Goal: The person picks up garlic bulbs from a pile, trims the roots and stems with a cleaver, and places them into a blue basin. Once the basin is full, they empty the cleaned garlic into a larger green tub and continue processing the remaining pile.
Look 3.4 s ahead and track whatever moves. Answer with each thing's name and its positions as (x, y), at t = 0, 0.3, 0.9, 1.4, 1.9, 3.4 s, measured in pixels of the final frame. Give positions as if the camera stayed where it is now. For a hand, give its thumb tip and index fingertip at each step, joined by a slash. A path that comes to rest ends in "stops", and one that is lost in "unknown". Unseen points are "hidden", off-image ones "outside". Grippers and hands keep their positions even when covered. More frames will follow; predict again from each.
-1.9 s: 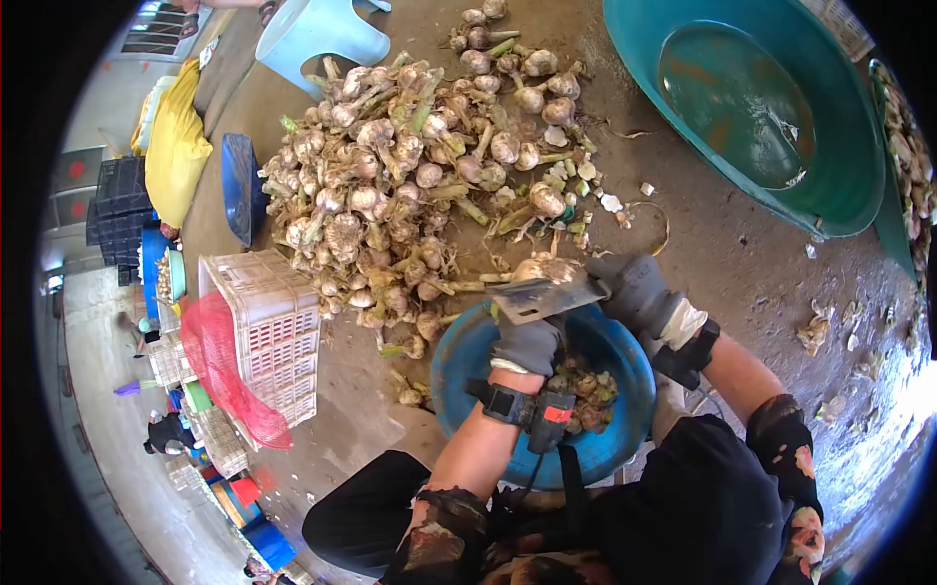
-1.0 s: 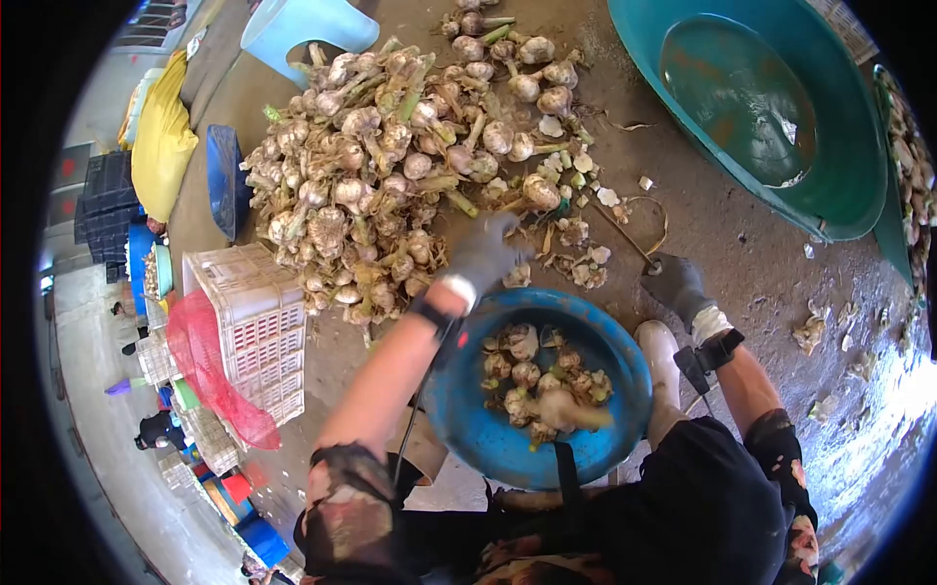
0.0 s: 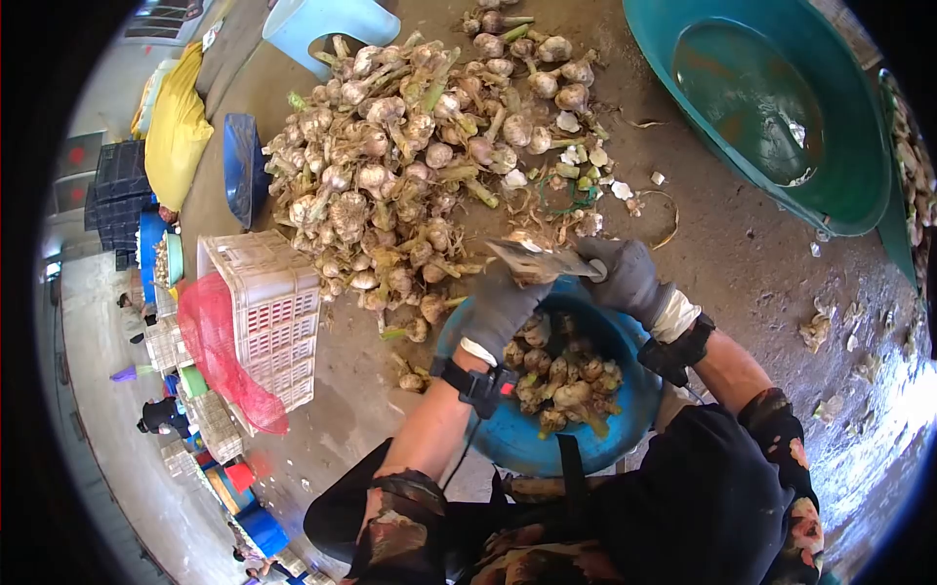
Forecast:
metal cleaver: (539, 262) (635, 233) (592, 221) (586, 273) (573, 251) (580, 236)
garlic bulb: (530, 246) (525, 278) (582, 299) (564, 417) hidden hidden
small garlic bulb: hidden hidden (531, 261) (531, 263) (518, 233) (522, 267)
left hand: (552, 276)/(539, 259) (547, 290)/(547, 269) (592, 291)/(586, 277) (505, 270)/(512, 255) (528, 258)/(517, 229) (495, 272)/(525, 251)
right hand: (581, 272)/(579, 258) (632, 263)/(639, 252) (635, 257)/(635, 243) (608, 327)/(610, 312) (593, 281)/(602, 267) (611, 263)/(622, 261)

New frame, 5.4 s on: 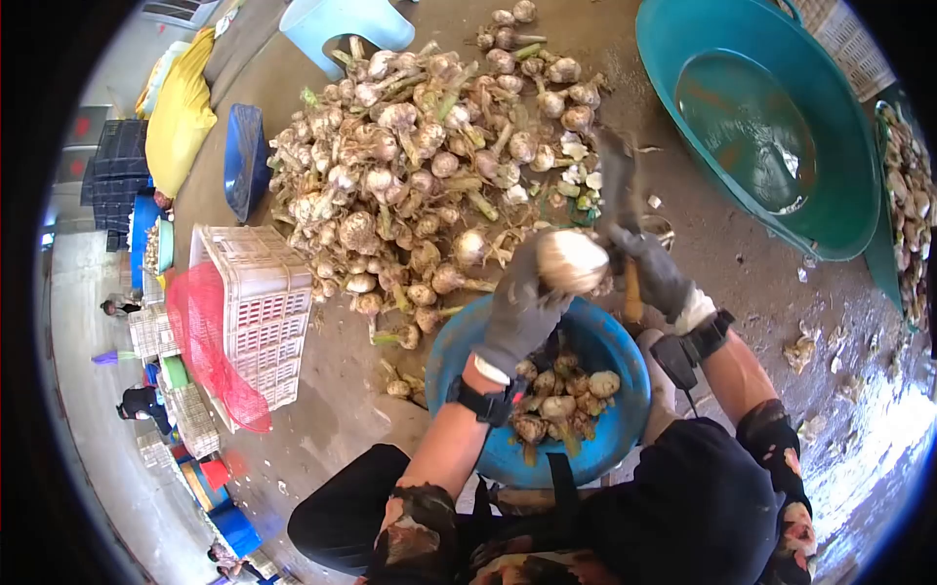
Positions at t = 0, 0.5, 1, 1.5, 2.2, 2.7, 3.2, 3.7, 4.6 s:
metal cleaver: (618, 183) (617, 249) (607, 255) (617, 257) (583, 255) (592, 265) (497, 272) (528, 300) (614, 238)
large garlic bulb: (571, 262) (569, 362) (514, 361) stops
garlic bulb: (470, 246) (470, 246) (484, 258) (500, 274) (512, 303) hidden hidden hidden hidden
garlic bulb: (422, 294) (422, 294) (422, 294) (422, 294) (422, 294) (452, 299) (490, 305) (497, 276) (523, 351)
left hand: (572, 286)/(553, 243) (585, 335)/(592, 322) (499, 255)/(487, 227) (476, 254)/(505, 247) (486, 288)/(517, 280) (437, 302)/(419, 279) (493, 290)/(502, 288) (488, 279)/(503, 270) (509, 324)/(529, 318)
right hand: (615, 229)/(603, 240) (637, 273)/(642, 264) (628, 292)/(634, 286) (630, 283)/(634, 274) (611, 276)/(605, 263) (613, 288)/(619, 276) (553, 287)/(551, 270) (579, 301)/(579, 284) (632, 275)/(635, 261)

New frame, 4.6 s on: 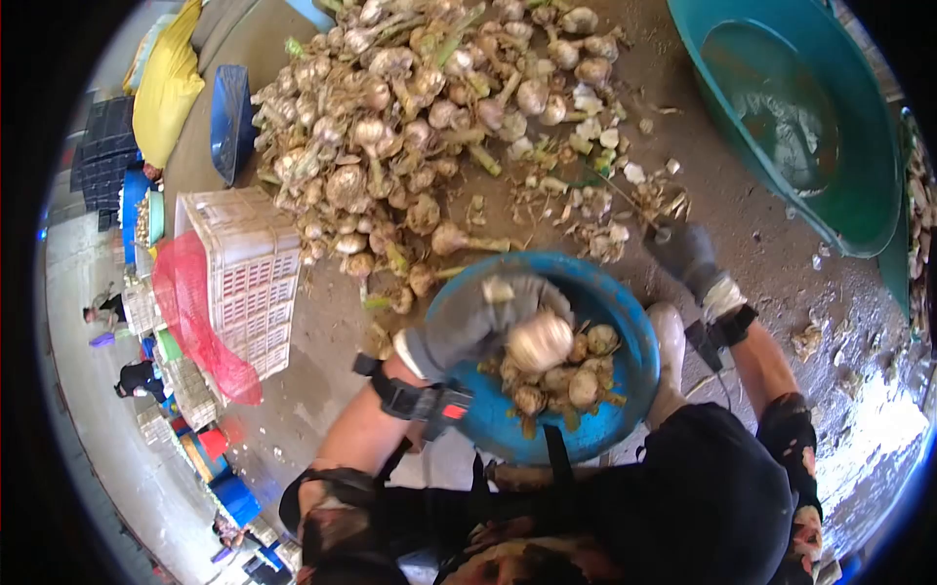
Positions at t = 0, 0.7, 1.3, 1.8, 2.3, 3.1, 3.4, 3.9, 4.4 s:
metal cleaver: (630, 202) (551, 201) (533, 273) (617, 207) (610, 221) (565, 252) (524, 276) (629, 205) (609, 202)
garlic bulb: (448, 238) (518, 261) (515, 227) (550, 319) (589, 314) (589, 314) hidden hidden hidden
garlic bulb: (422, 215) (422, 215) (422, 215) (422, 215) (427, 220) (516, 247) (522, 243) (575, 357) (610, 348)
left hand: (518, 300)/(540, 291) (530, 239)/(522, 239) (483, 234)/(514, 228) (523, 275)/(554, 293) (421, 217)/(404, 210) (505, 243)/(525, 228) (544, 257)/(539, 235) (552, 305)/(542, 284) (388, 150)/(365, 153)
right hand: (647, 243)/(651, 229) (597, 238)/(598, 224) (589, 270)/(590, 248) (652, 233)/(655, 223) (634, 257)/(636, 237) (609, 264)/(611, 249) (578, 283)/(581, 260) (648, 237)/(653, 226) (632, 245)/(638, 236)

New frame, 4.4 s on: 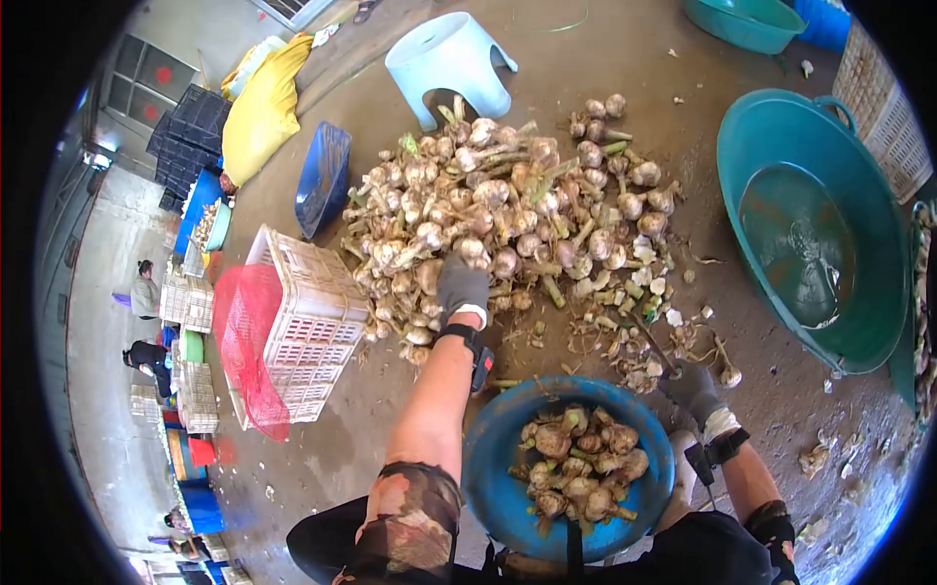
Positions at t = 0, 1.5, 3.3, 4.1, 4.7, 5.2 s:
metal cleaver: (650, 341) (634, 327) (596, 386) (650, 352) (569, 379) (644, 368)
garlic bulb: (471, 253) (635, 386) hidden hidden hidden hidden
garlic bulb: hidden (531, 278) (601, 367) hidden hidden hidden
garlic bulb: hidden hidden (509, 326) (498, 324) (570, 355) (587, 395)
left hand: (478, 267)/(457, 263) (642, 371)/(647, 366) (588, 375)/(597, 366) (491, 338)/(496, 348) (572, 386)/(572, 371) (604, 408)/(602, 385)
right hand: (664, 378)/(670, 371) (652, 372)/(647, 357) (638, 390)/(639, 374) (661, 391)/(665, 383) (615, 397)/(616, 382) (661, 390)/(667, 377)

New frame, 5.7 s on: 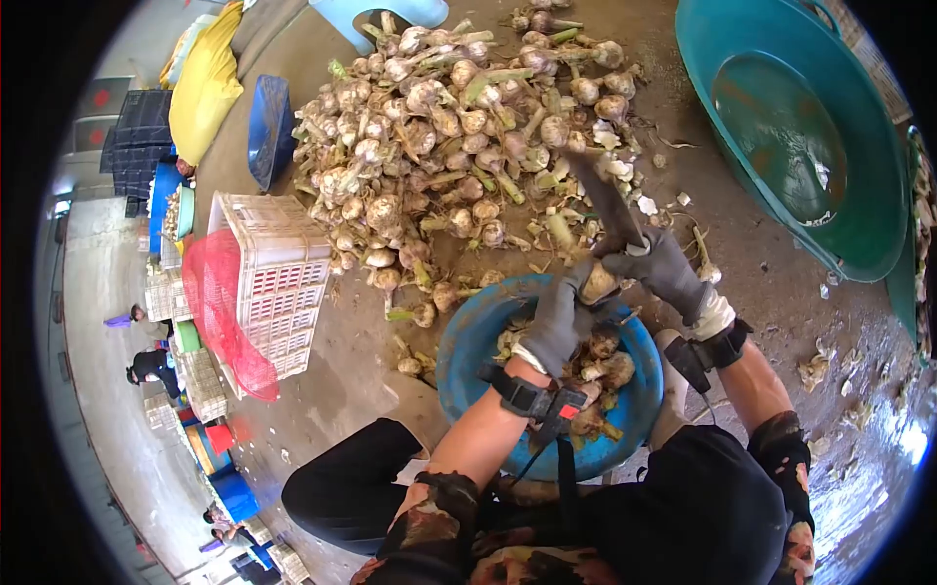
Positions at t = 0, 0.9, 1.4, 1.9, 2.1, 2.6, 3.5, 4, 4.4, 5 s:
metal cleaver: (603, 197) (625, 246) (626, 253) (558, 277) (643, 242) (620, 233) (593, 251) (634, 174) (615, 218) (631, 244)
garlic bulb: (460, 222) (474, 236) (529, 265) (554, 259) (550, 311) (623, 403) stops
garlic bulb: hidden hidden hidden hidden hidden (389, 168) (554, 279) (601, 244) (583, 279) (563, 337)
left hand: (584, 262)/(593, 254) (470, 219)/(483, 217) (511, 249)/(531, 243) (525, 267)/(544, 258) (559, 311)/(568, 294) (391, 187)/(386, 189) (574, 291)/(558, 263) (579, 246)/(596, 244) (557, 271)/(588, 256) (489, 248)/(496, 223)
right hand: (609, 261)/(607, 250) (643, 274)/(647, 262) (646, 279)/(651, 268) (592, 292)/(595, 271) (662, 265)/(663, 262) (642, 267)/(649, 262) (631, 282)/(631, 264) (628, 238)/(626, 232) (646, 262)/(644, 256) (650, 288)/(657, 281)

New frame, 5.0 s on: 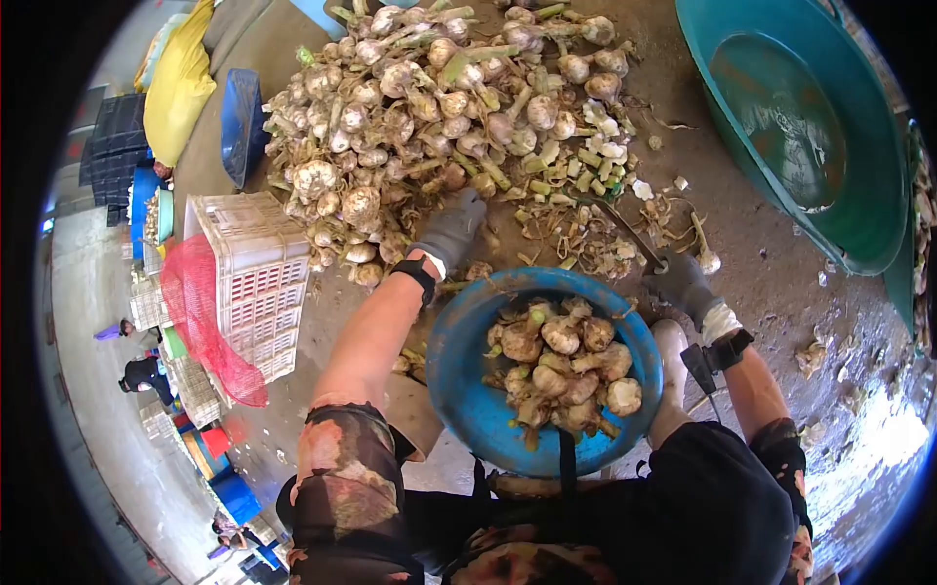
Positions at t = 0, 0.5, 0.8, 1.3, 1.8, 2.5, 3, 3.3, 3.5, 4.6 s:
metal cleaver: (627, 231) (639, 243) (621, 267) (603, 297) (536, 228) (637, 192) (583, 173) (556, 245) (563, 229) (593, 232)
small garlic bulb: (479, 271) hidden hidden hidden (527, 233) (554, 259) (596, 273) (546, 317) (503, 347) hidden
garlic bulb: (429, 291) (429, 291) (429, 291) (429, 291) (429, 291) (429, 291) (429, 291) (429, 291) (429, 291) (452, 264)
left hand: (475, 239)/(481, 212) (482, 279)/(494, 253) (472, 282)/(482, 260) (486, 293)/(494, 268) (549, 258)/(543, 228) (582, 286)/(559, 243) (541, 253)/(574, 244) (547, 270)/(571, 256) (516, 306)/(549, 299) (424, 255)/(443, 250)
right hand: (647, 277)/(654, 270) (652, 292)/(657, 283) (639, 310)/(644, 306) (632, 331)/(634, 321) (580, 261)/(589, 250) (637, 256)/(639, 256) (588, 257)/(587, 241) (564, 300)/(559, 282) (612, 274)/(608, 265) (623, 275)/(626, 264)

